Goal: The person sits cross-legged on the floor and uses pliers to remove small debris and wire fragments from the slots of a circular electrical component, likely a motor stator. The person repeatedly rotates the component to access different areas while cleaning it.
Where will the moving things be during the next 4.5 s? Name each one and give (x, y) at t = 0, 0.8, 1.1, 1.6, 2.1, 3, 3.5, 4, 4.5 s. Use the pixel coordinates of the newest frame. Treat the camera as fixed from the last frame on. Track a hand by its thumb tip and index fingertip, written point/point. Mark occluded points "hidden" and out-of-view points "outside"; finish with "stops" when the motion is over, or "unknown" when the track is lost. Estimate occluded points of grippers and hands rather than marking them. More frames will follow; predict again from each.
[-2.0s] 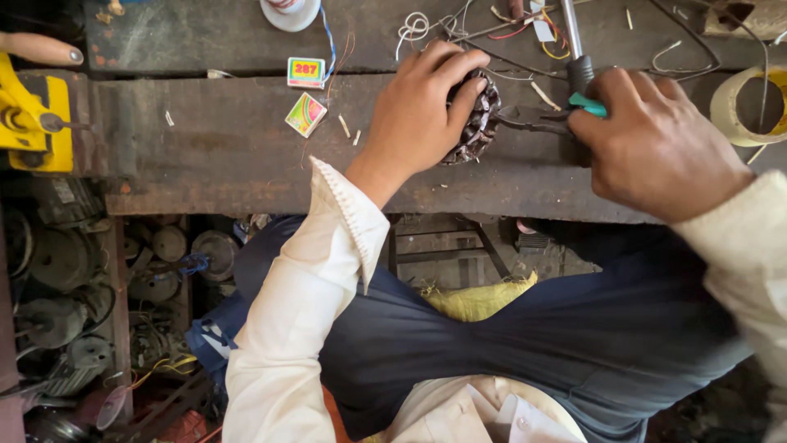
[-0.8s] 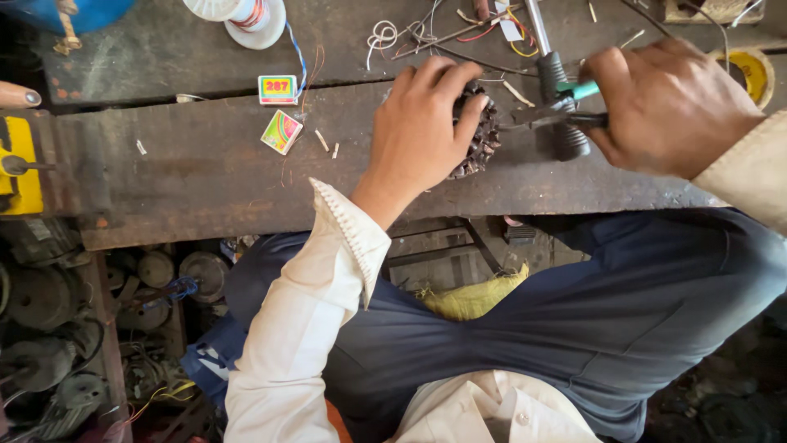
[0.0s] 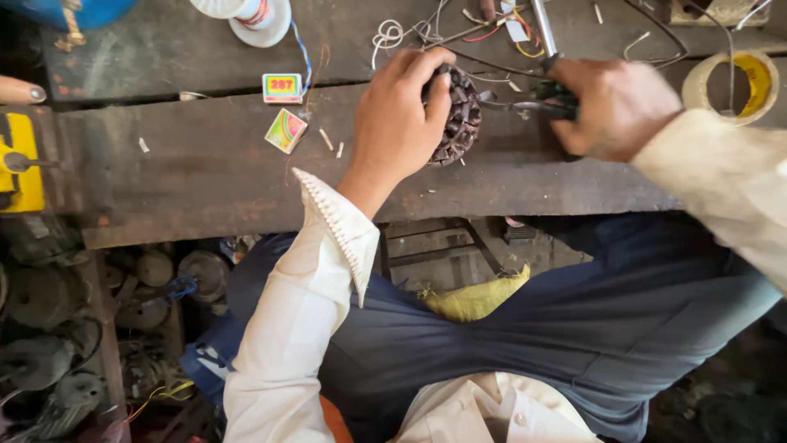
round dark motor stator: (449, 117) (458, 127) (460, 127) (456, 131) (462, 132) (451, 122) (447, 119) (441, 121) (439, 127)
green-handled cutting pliers: (536, 103) (555, 124) (563, 122) (550, 134) (552, 127) (554, 113) (550, 128) (542, 127) (542, 137)
left hand: (445, 77)/(450, 57) (461, 94)/(470, 68) (462, 95)/(473, 70) (463, 99)/(471, 74) (470, 100)/(476, 75) (468, 98)/(467, 62) (462, 99)/(465, 67) (453, 99)/(458, 64) (452, 104)/(457, 71)
right hand: (558, 117)/(562, 89) (603, 153)/(596, 133) (608, 152)/(593, 126) (601, 161)/(569, 136) (601, 168)/(583, 138) (557, 138)/(570, 91) (551, 144)/(545, 103) (555, 148)/(553, 101) (591, 172)/(554, 133)

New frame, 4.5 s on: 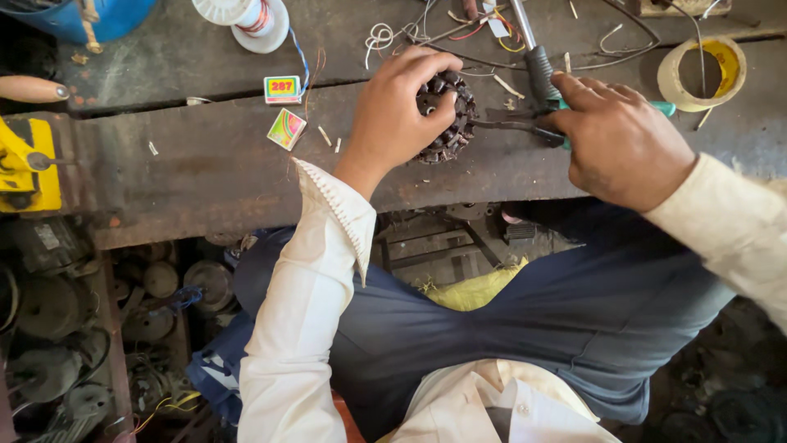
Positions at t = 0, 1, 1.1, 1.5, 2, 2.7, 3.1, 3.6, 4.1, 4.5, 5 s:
round dark motor stator: (440, 118) (441, 112) (443, 115) (446, 117) (452, 124) (445, 112) (440, 117) (429, 108) (429, 105) (425, 112) (429, 114)
green-handled cutting pliers: (535, 124) (532, 128) (534, 129) (536, 142) (539, 130) (525, 146) (520, 158) (515, 150) (520, 120) (528, 119) (522, 135)
left hand: (451, 96)/(454, 66) (445, 96)/(454, 67) (450, 100)/(457, 69) (454, 100)/(462, 70) (460, 108)/(468, 76) (458, 96)/(460, 55) (445, 95)/(412, 67) (428, 82)/(408, 63) (442, 85)/(402, 61) (439, 89)/(408, 57) (446, 91)/(408, 66)
right hand: (581, 153)/(545, 120) (570, 157)/(546, 137) (579, 160)/(550, 132) (582, 171)/(548, 173) (589, 166)/(546, 128) (547, 178)/(523, 176) (556, 193)/(509, 170) (549, 181)/(520, 151) (534, 158)/(528, 130) (548, 158)/(528, 120) (557, 173)/(528, 135)

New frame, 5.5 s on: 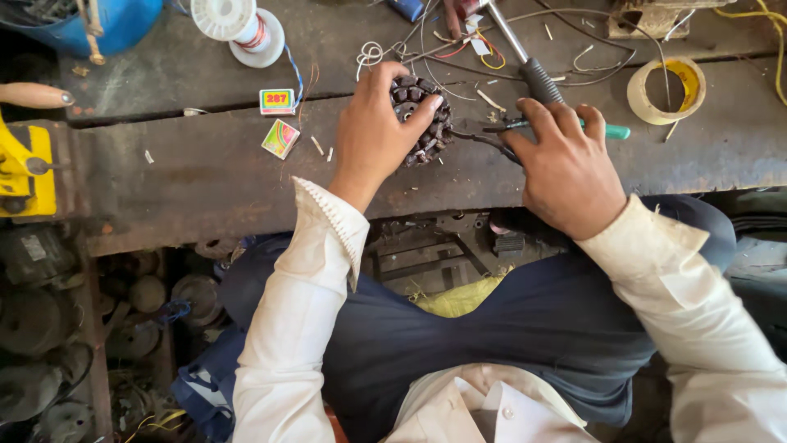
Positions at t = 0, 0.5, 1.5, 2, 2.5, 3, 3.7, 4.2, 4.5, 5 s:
round dark motor stator: (416, 119) (419, 146) (426, 142) (426, 130) (423, 121) (418, 121) (431, 121) (429, 120) (430, 115) (421, 119)
green-handled cutting pliers: (504, 137) (494, 173) (516, 145) (520, 117) (519, 100) (519, 115) (527, 111) (522, 107) (531, 102) (520, 111)
left hand: (435, 100)/(401, 74) (450, 152)/(430, 116) (419, 99)/(415, 103) (422, 82)/(412, 93) (433, 96)/(421, 92) (434, 95)/(418, 86) (445, 98)/(424, 91) (442, 98)/(427, 86) (438, 96)/(426, 83) (431, 99)/(416, 79)
right hand: (531, 171)/(509, 134) (520, 203)/(501, 178) (551, 166)/(531, 144) (573, 140)/(541, 115) (538, 114)/(528, 73) (538, 129)/(523, 95) (574, 135)/(539, 109) (526, 126)/(537, 88) (525, 135)/(539, 97) (525, 124)/(519, 92)

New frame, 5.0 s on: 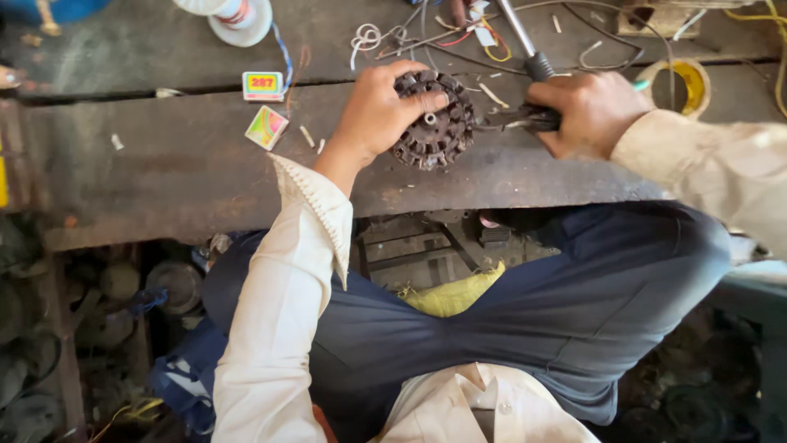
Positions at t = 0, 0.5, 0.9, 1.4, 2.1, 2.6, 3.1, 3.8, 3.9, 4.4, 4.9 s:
round dark motor stator: (432, 121) (437, 127) (438, 129) (432, 128) (437, 99) (448, 87) (441, 94) (441, 94) (441, 94) (441, 94) (423, 99)
green-handled cutting pliers: (531, 118) (546, 145) (542, 137) (622, 87) (576, 117) (570, 117) (569, 124) (531, 147) (528, 143) (585, 112) (534, 93)
left hand: (443, 101)/(428, 78) (451, 112)/(435, 89) (454, 112)/(435, 85) (442, 110)/(428, 89) (462, 106)/(449, 71) (467, 101)/(444, 54) (507, 160)/(516, 147) (493, 151)/(516, 153) (490, 150)/(511, 147) (427, 100)/(433, 85) (413, 87)/(385, 67)
right hand: (536, 133)/(531, 99) (572, 164)/(572, 133) (577, 156)/(552, 132) (577, 114)/(594, 96) (567, 127)/(565, 108) (566, 128)/(564, 114) (610, 124)/(567, 107) (551, 148)/(522, 128) (539, 149)/(521, 119) (592, 143)/(582, 148) (538, 117)/(530, 117)

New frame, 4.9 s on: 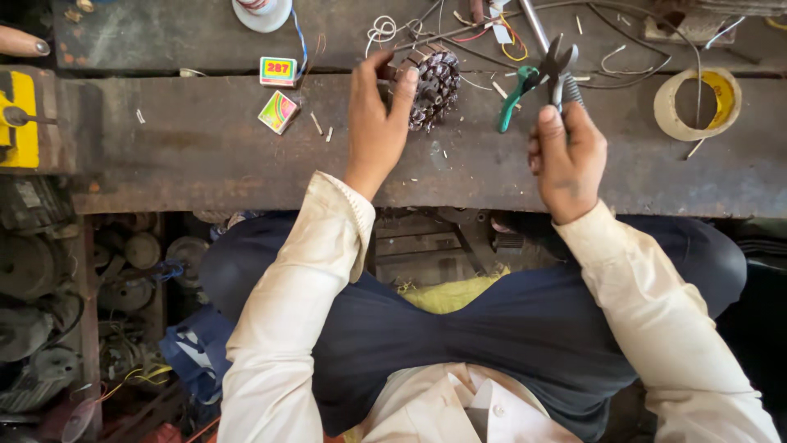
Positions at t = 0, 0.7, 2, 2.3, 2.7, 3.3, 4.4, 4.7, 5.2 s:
round dark motor stator: (425, 89) (430, 110) (451, 117) (455, 118) (458, 111) (456, 113) (434, 110) (442, 112) (465, 125)
green-handled cutting pliers: (545, 86) (556, 114) (541, 135) (542, 132) (548, 118) (549, 141) (531, 127) (526, 130) (549, 133)
left hand: (416, 75)/(389, 53) (403, 76)/(415, 80) (444, 85)/(430, 87) (447, 86)/(437, 92) (444, 81)/(438, 87) (438, 76)/(436, 83) (440, 62)/(423, 66) (447, 66)/(427, 65) (467, 87)/(445, 79)
right hand: (548, 112)/(539, 112) (534, 162)/(542, 133) (574, 168)/(554, 139) (583, 164)/(568, 139) (545, 140)/(561, 87) (533, 153)/(541, 127) (551, 162)/(532, 130) (552, 163)/(539, 135) (585, 154)/(578, 138)

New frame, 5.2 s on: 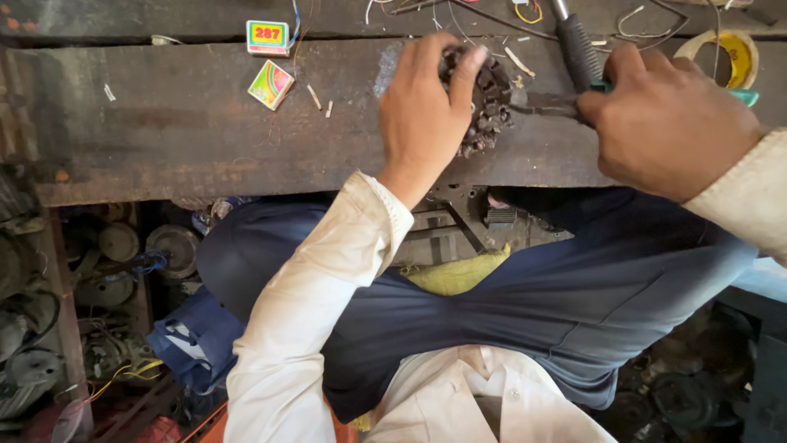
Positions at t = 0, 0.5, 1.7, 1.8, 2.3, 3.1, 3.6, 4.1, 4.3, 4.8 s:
round dark motor stator: (475, 98) (468, 96) (418, 78) (414, 77) (441, 99) (430, 100) (431, 105) (432, 108) (432, 114) (436, 100)
green-handled cutting pliers: (566, 106) (536, 128) (584, 95) (572, 101) (532, 142) (521, 104) (521, 109) (521, 109) (518, 116) (511, 110)
left hand: (477, 55)/(450, 45) (488, 77)/(461, 53) (389, 74)/(393, 57) (384, 79)/(392, 59) (414, 97)/(409, 85) (429, 69)/(414, 65) (436, 72)/(421, 71) (450, 86)/(425, 85) (447, 87)/(425, 86) (448, 78)/(421, 79)
right hand: (605, 129)/(598, 111) (542, 158)/(546, 136) (582, 140)/(582, 102) (565, 142)/(566, 110) (526, 177)/(515, 158) (546, 140)/(536, 110) (547, 135)/(537, 110) (551, 124)/(552, 114) (555, 129)/(554, 115) (529, 136)/(531, 121)

